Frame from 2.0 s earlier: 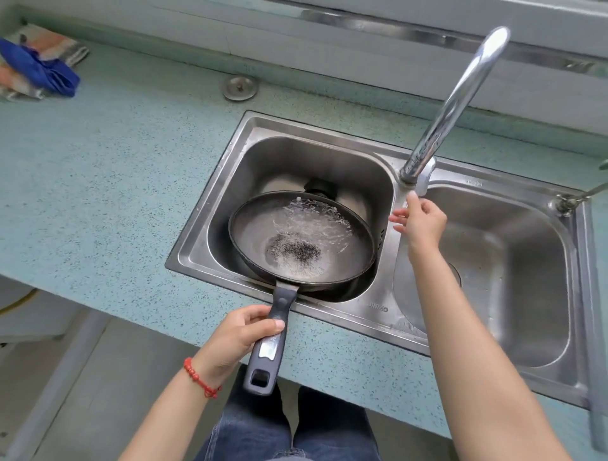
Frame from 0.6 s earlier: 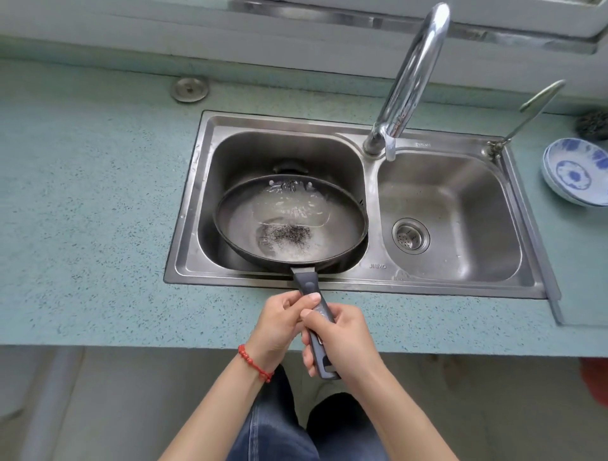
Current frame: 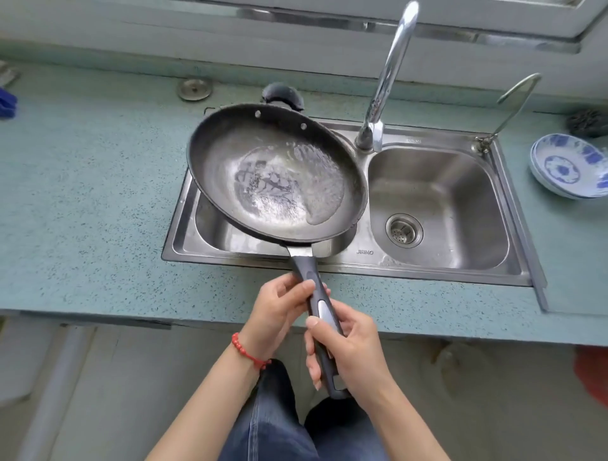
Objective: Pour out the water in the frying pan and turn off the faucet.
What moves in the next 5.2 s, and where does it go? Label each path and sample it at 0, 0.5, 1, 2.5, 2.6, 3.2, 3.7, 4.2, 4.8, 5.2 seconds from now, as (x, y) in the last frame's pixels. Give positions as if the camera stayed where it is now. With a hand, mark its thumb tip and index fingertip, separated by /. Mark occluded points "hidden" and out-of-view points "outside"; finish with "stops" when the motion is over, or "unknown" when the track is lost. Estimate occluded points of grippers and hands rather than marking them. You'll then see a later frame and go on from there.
black frying pan: (277, 179) (256, 149) (240, 137) (292, 139) (294, 141) (281, 144) (281, 148) (278, 144) (265, 131) (242, 151)
left hand: (318, 286)/(322, 282) (329, 280)/(325, 277) (308, 266)/(302, 268) (318, 268)/(307, 261) (319, 268)/(307, 261) (314, 273)/(301, 263) (314, 273)/(302, 265) (315, 268)/(305, 260) (315, 261)/(307, 266) (316, 262)/(317, 265)
right hand: (302, 318)/(306, 323) (309, 328)/(320, 329) (293, 311)/(291, 295) (295, 320)/(295, 333) (294, 320)/(294, 331) (293, 323)/(295, 336) (295, 322)/(295, 338) (300, 319)/(302, 334) (304, 313)/(295, 310) (305, 315)/(306, 301)

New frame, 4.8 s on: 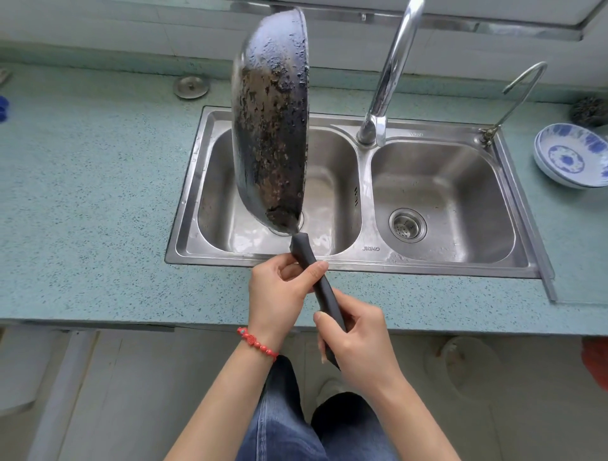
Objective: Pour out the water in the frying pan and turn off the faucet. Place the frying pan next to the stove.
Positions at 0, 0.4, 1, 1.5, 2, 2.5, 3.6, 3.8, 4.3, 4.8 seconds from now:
black frying pan: (272, 128) (248, 150) (228, 122) (211, 139) (200, 158) (85, 297) hidden hidden hidden hidden
left hand: (326, 260)/(318, 266) (326, 261)/(327, 265) (307, 250)/(311, 244) (284, 241)/(289, 250) (293, 250)/(298, 264) (255, 327)/(270, 339) unknown
right hand: (317, 314)/(308, 312) (318, 316)/(318, 301) (304, 289)/(292, 298) (272, 287)/(280, 304) (297, 298)/(307, 313) (293, 388)/(321, 401) unknown

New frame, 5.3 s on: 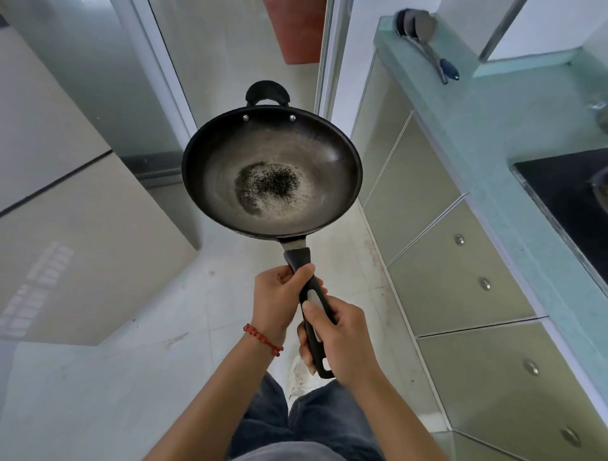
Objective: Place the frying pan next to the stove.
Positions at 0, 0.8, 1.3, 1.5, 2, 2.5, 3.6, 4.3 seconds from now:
black frying pan: (272, 176) (354, 34) (456, 32) (491, 31) (533, 39) (547, 52) (557, 61) (552, 55)
left hand: (310, 265)/(317, 280) (350, 115)/(350, 128) (430, 103)/(427, 110) (464, 98)/(460, 108) (497, 95)/(493, 100) (507, 102)/(502, 105) (541, 117)/(530, 124) (507, 112)/(511, 113)
right hand: (303, 301)/(303, 324) (337, 116)/(329, 124) (418, 101)/(413, 100) (453, 95)/(448, 98) (484, 88)/(481, 83) (495, 93)/(491, 91) (536, 115)/(527, 126) (534, 128)/(535, 137)

